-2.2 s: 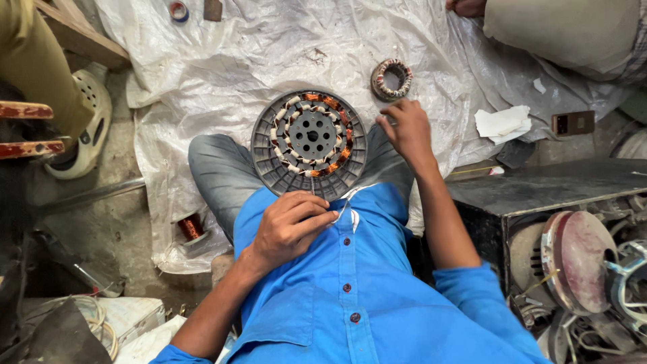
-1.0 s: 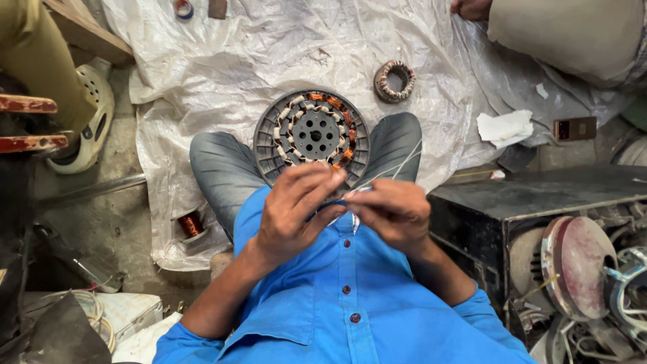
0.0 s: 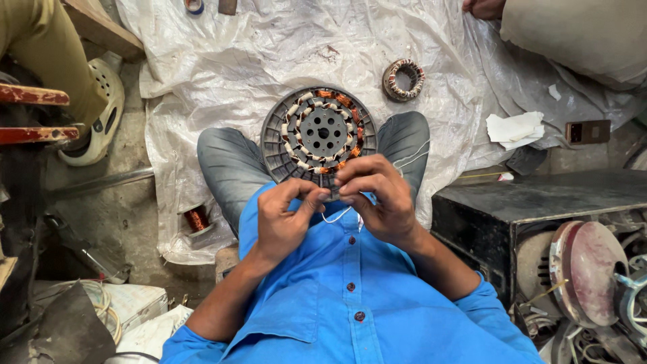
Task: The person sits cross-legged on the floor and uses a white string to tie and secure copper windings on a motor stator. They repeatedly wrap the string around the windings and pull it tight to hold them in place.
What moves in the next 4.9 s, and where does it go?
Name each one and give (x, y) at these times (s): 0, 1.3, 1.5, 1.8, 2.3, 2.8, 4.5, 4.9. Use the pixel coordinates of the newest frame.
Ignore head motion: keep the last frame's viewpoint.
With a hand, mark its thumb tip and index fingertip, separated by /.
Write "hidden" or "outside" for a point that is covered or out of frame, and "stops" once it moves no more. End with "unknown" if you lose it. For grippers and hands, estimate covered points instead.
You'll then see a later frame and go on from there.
white string: (334, 217) (332, 219) (333, 216) (330, 215) (320, 218) (296, 208) (303, 202) (324, 199)
left hand: (324, 190)/(321, 191) (316, 185)/(315, 173) (320, 186)/(324, 171) (322, 186)/(324, 177) (341, 220)/(346, 196) (313, 248)/(316, 213) (296, 263)/(340, 245) (301, 277)/(344, 256)
right hand: (341, 192)/(347, 185) (329, 150)/(331, 141) (330, 150)/(331, 139) (328, 154)/(328, 136) (331, 295)/(305, 286) (342, 207)/(330, 192) (371, 172)/(375, 167) (464, 122)/(485, 109)

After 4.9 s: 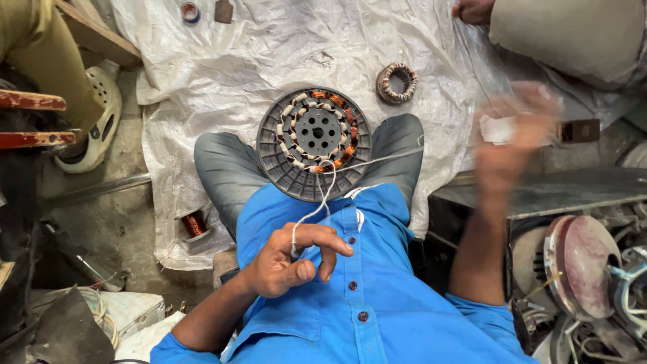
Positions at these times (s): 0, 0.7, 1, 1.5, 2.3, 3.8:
white string: (325, 197) (310, 191) (304, 189) (323, 130) (314, 119) (315, 122)
left hand: (304, 273)/(345, 253) (292, 232)/(333, 243) (311, 216)/(333, 228) (303, 60)/(284, 56) (320, 169)/(319, 160) (326, 172)/(327, 157)
right hand: (463, 119)/(483, 107) (389, 160)/(398, 151) (333, 189)/(323, 178) (339, 180)/(342, 175) (333, 153)/(335, 145) (348, 176)/(354, 166)

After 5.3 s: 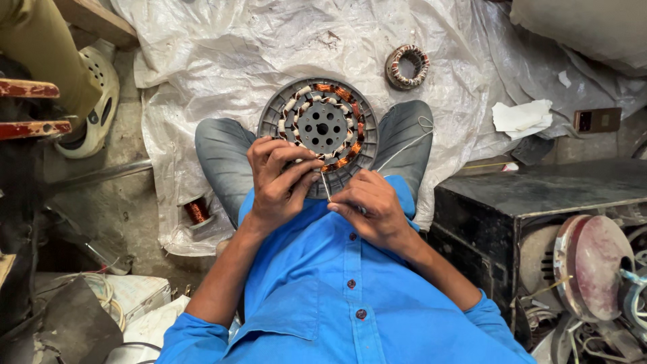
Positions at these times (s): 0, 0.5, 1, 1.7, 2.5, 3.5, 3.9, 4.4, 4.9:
white string: (327, 188) (318, 191) (360, 193) (355, 200) (298, 187) (322, 187) (317, 178) stops
left hand: (320, 175)/(321, 165) (317, 173)/(321, 164) (334, 215)/(345, 209) (347, 238)/(347, 222) (312, 232)/(300, 218) (319, 192)/(315, 195) (316, 200)/(325, 202) (314, 186)/(302, 178) (319, 191)/(309, 189)
right hand: (329, 211)/(335, 202) (318, 219)/(321, 211) (417, 127)/(419, 129) (451, 105)/(449, 105) (438, 177)/(422, 171) (346, 202)/(352, 191) (359, 190)/(363, 184) (352, 151)/(358, 151) (349, 147)/(356, 147)

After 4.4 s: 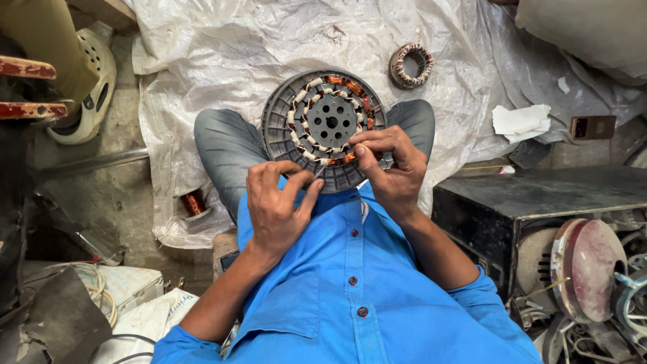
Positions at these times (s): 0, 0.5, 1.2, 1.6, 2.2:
white string: (320, 173) (323, 174) (325, 166) (337, 174) (305, 212)
left hand: (319, 182)/(307, 174) (323, 188)/(314, 185) (323, 181)/(320, 171) (333, 192)/(334, 187) (338, 254)/(341, 229)
right hand: (360, 148)/(365, 149) (357, 145)/(364, 145) (346, 142)/(350, 140) (344, 170)/(348, 157) (379, 270)/(362, 260)

